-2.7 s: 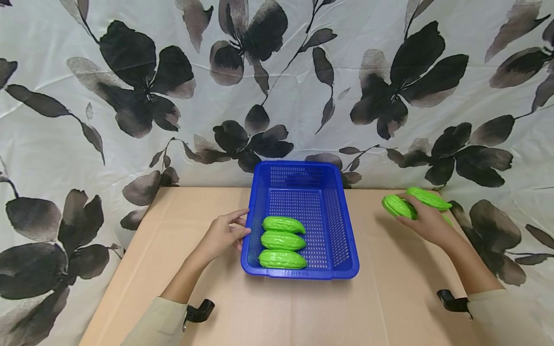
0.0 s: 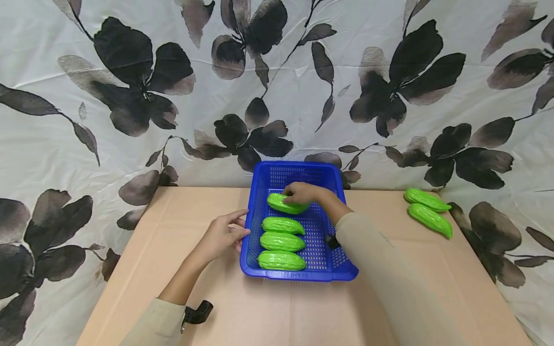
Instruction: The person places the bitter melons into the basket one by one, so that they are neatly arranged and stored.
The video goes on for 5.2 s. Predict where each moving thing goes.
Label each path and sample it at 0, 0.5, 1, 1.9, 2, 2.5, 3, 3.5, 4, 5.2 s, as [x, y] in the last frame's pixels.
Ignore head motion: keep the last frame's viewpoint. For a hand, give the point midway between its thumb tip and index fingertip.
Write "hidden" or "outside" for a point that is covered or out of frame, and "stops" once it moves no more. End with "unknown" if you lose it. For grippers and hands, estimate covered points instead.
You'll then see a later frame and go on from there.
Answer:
green bitter melon: [430, 219] [430, 219] [430, 219] [430, 219] [430, 219] [430, 219] [430, 219] [430, 219] [430, 219] [423, 211]
right hand: [280, 199] [276, 203] [276, 201] [277, 193] [279, 190] [303, 176] [344, 178] [395, 186] [421, 198] [432, 214]

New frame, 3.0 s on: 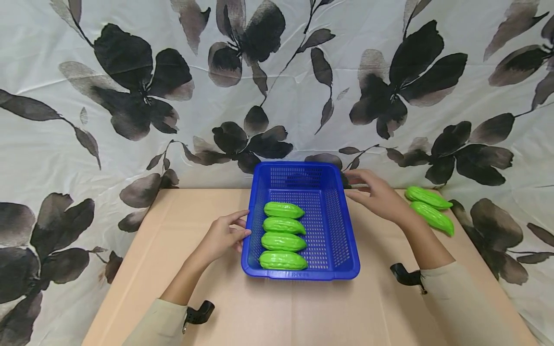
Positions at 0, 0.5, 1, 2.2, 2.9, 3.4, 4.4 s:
green bitter melon: [433, 216] [433, 216] [433, 216] [426, 212] [427, 213] [424, 202] [372, 170]
right hand: [345, 183] [397, 189] [423, 199] [434, 214] [433, 214] [424, 203] [372, 165]

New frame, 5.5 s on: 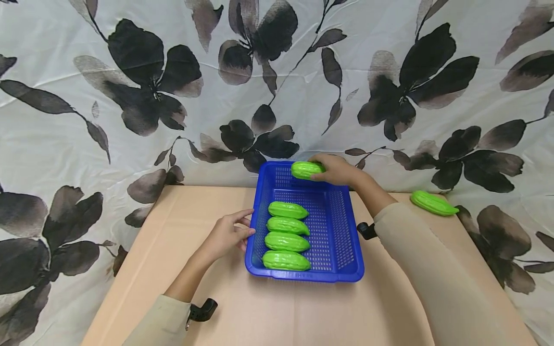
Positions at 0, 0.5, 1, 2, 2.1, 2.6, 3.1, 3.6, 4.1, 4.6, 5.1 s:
green bitter melon: [309, 171] [293, 183] [291, 194] [286, 196] [286, 196] [287, 195] [287, 198] stops
right hand: [308, 170] [293, 182] [291, 192] [285, 195] [285, 195] [285, 193] [285, 197] [284, 196] [292, 185] [320, 174] [375, 181]

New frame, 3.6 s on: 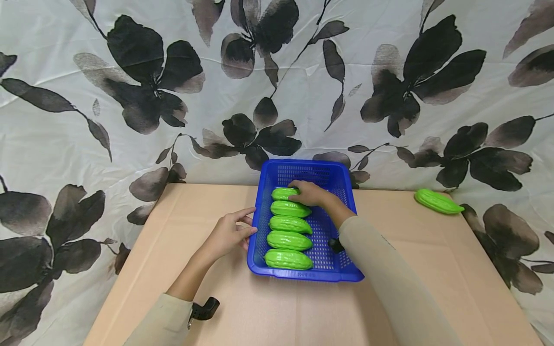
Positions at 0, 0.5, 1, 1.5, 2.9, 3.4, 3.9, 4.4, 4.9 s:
green bitter melon: [438, 202] [438, 202] [438, 202] [438, 202] [431, 198] [429, 198] [431, 199] [424, 196] [399, 184]
right hand: [286, 192] [294, 181] [322, 170] [377, 177] [439, 200] [438, 202] [439, 201] [430, 199] [402, 186]

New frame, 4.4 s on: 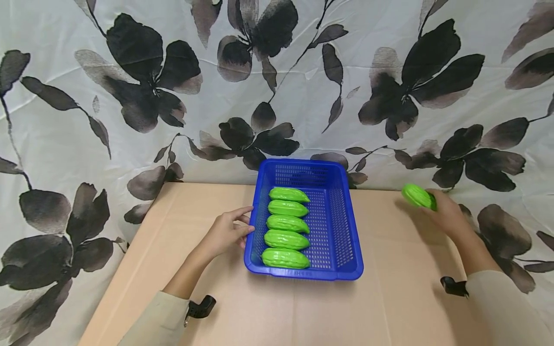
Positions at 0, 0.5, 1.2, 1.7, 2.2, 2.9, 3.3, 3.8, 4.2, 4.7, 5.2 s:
green bitter melon: [420, 197] [396, 186] [353, 164] [319, 164] [301, 176] [291, 179] stops
right hand: [426, 200] [399, 187] [356, 165] [322, 164] [304, 175] [294, 180] stops

